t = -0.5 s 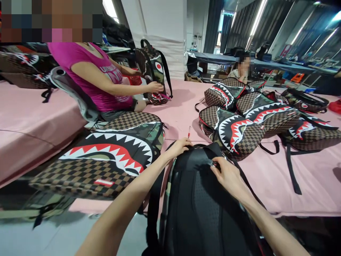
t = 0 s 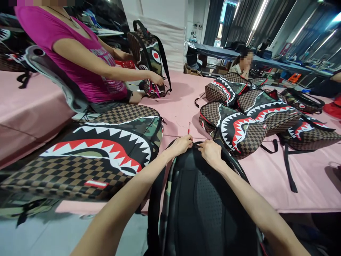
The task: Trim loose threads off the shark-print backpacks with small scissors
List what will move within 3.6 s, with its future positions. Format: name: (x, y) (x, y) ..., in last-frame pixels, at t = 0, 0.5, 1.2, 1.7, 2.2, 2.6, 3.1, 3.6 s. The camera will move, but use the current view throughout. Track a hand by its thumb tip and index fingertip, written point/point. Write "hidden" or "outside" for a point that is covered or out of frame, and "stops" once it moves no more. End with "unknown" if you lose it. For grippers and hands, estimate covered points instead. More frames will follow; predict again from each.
shark-print backpack with black padded back: (205, 208) (204, 208) (207, 214) (210, 230) outside outside outside outside
small black thread scissors: (199, 146) (196, 145) (202, 157) (190, 198) (196, 200) (220, 220) outside outside
left hand: (191, 145)/(192, 148) (190, 145)/(191, 148) (174, 148)/(175, 149) (174, 144)/(182, 150) (164, 251)/(177, 239) outside outside outside
right hand: (200, 148)/(200, 147) (197, 147)/(198, 147) (201, 159)/(199, 155) (178, 205)/(185, 207) (177, 211)/(185, 209) (206, 228)/(203, 217) outside outside

